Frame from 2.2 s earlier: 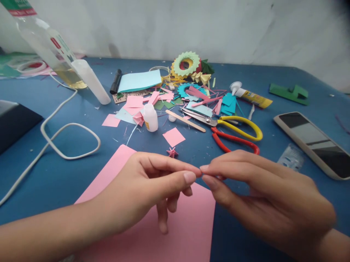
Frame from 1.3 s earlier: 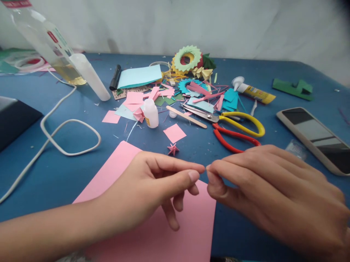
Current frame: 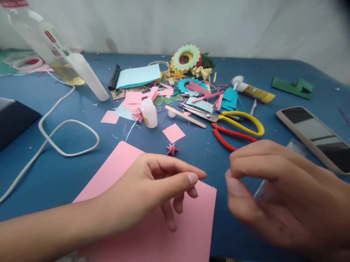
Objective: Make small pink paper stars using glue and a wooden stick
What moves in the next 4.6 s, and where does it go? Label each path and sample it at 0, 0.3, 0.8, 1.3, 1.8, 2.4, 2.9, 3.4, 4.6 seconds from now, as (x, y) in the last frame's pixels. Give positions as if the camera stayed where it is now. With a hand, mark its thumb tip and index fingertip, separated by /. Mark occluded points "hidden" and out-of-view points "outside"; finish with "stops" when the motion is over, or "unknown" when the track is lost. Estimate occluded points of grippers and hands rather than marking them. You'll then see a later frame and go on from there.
left hand: (199, 176)/(210, 182) (195, 166)/(200, 172) (189, 148)/(181, 176) (197, 162)/(201, 176) (200, 167)/(204, 176) (208, 188)/(196, 188) (206, 192)/(196, 190) (211, 193)/(196, 194) (202, 194)/(194, 191)
right hand: (233, 173)/(233, 186) (235, 166)/(239, 188) (210, 156)/(203, 156) (206, 162)/(198, 167) (208, 162)/(201, 169) (212, 179)/(208, 196) (214, 185)/(207, 207) (221, 180)/(217, 206) (218, 184)/(215, 204)

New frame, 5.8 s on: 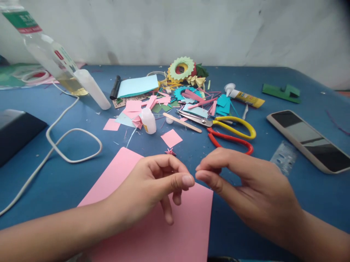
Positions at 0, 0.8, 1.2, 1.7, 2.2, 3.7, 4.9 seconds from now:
left hand: (200, 180)/(189, 185) (199, 175)/(190, 187) (200, 177)/(191, 188) (200, 177)/(190, 188) (176, 146)/(177, 176) (194, 180)/(194, 170) (204, 195)/(199, 194)
right hand: (198, 171)/(201, 181) (202, 174)/(198, 186) (204, 172)/(200, 188) (209, 172)/(209, 190) (215, 166)/(225, 183) (205, 173)/(204, 182) (193, 183)/(196, 185)

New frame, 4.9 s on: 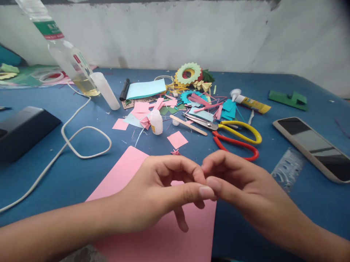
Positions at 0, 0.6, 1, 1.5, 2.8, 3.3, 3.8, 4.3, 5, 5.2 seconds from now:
large pink paper sheet: (159, 224) (159, 224) (159, 224) (159, 224) (159, 224) (147, 235) (174, 141) (203, 184) (198, 176) (198, 177)
left hand: (213, 191)/(209, 190) (208, 177)/(202, 178) (180, 141)/(171, 143) (169, 136)/(163, 148) (125, 111)/(128, 108) (150, 195)/(151, 169) (141, 133)/(152, 137) (169, 198)/(175, 193) (138, 112)/(141, 136) (39, 47)/(50, 68)
right hand: (202, 180)/(204, 183) (207, 167)/(204, 177) (229, 133)/(221, 144) (221, 129)/(217, 124) (221, 128)/(218, 122) (228, 123)/(226, 120) (227, 126)/(223, 118) (223, 127)/(220, 118) (212, 139)/(209, 130) (201, 150)/(198, 139)

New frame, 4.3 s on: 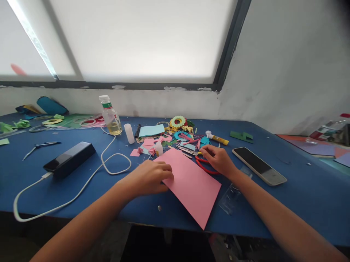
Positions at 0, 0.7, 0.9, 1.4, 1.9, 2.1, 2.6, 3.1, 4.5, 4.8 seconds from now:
large pink paper sheet: (189, 182) (189, 186) (189, 186) (188, 189) (188, 190) stops
small white glue bottle: (159, 148) (159, 148) (159, 148) (159, 148) (159, 148) (159, 148) (167, 146) (167, 146) (161, 149) (163, 143)
flat wooden stick: (182, 152) (182, 152) (182, 152) (182, 152) (182, 152) (182, 152) (183, 148) hidden (186, 150) (196, 134)
left hand: (171, 184)/(173, 183) (160, 143)/(159, 153) (137, 127)/(134, 131) unknown
right hand: (199, 152)/(198, 148) (194, 160)/(192, 155) (189, 167)/(187, 160) (187, 177)/(184, 163) (184, 174)/(178, 164) (186, 158)/(186, 153) (186, 153)/(186, 148) unknown

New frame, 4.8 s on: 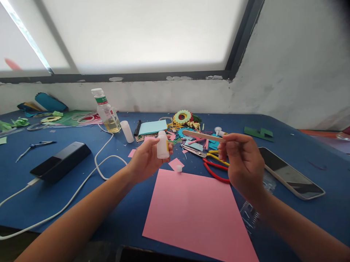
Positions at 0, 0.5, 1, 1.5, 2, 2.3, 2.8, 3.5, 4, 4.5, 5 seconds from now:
small white glue bottle: (162, 146) (173, 149) (171, 151) (169, 152) (174, 164) (178, 169) (179, 173) (181, 176) (179, 173) (180, 176) (163, 167)
flat wooden stick: (206, 136) (206, 137) (208, 139) (206, 142) (203, 154) (199, 161) (195, 167) (198, 170) (198, 170) (204, 177) (203, 172)
left hand: (161, 137)/(172, 142) (167, 138)/(176, 142) (169, 138)/(178, 144) (171, 140)/(178, 149) (176, 150)/(182, 166) (181, 151)/(189, 174) (180, 155)/(184, 177) (181, 153)/(188, 184) (177, 151)/(188, 183) (180, 155)/(190, 189) (171, 153)/(170, 180)
right hand: (228, 143)/(221, 141) (227, 142)/(222, 139) (224, 143)/(223, 139) (222, 142)/(219, 143) (217, 142)/(215, 148) (205, 153)/(204, 158) (193, 161)/(195, 167) (201, 167)/(198, 171) (211, 168)/(202, 176) (213, 185)/(201, 189) (229, 184)/(215, 186)

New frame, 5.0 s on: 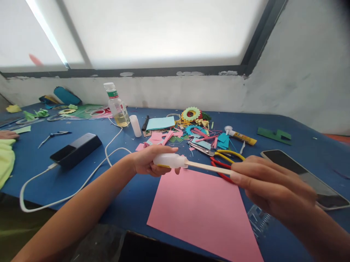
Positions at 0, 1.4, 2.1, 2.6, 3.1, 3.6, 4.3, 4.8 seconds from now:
small white glue bottle: (170, 161) (187, 165) (194, 183) (199, 187) (200, 182) (196, 187) (195, 185) (195, 183)
flat wooden stick: (211, 168) (209, 165) (225, 173) (223, 174) (222, 169) (221, 169) (218, 165) (220, 167)
left hand: (179, 148)/(176, 174) (188, 167)/(192, 164) (196, 164)/(205, 190) (206, 209)/(210, 193) (205, 199)/(210, 190) (202, 191)/(208, 197) (203, 184)/(205, 194) (209, 185)/(205, 195)
right hand: (238, 182)/(223, 182) (217, 166)/(214, 171) (223, 176)/(227, 159) (216, 177)/(226, 156) (221, 179)/(222, 179) (219, 184)/(215, 190) (219, 178)/(213, 185) (219, 178)/(219, 191)

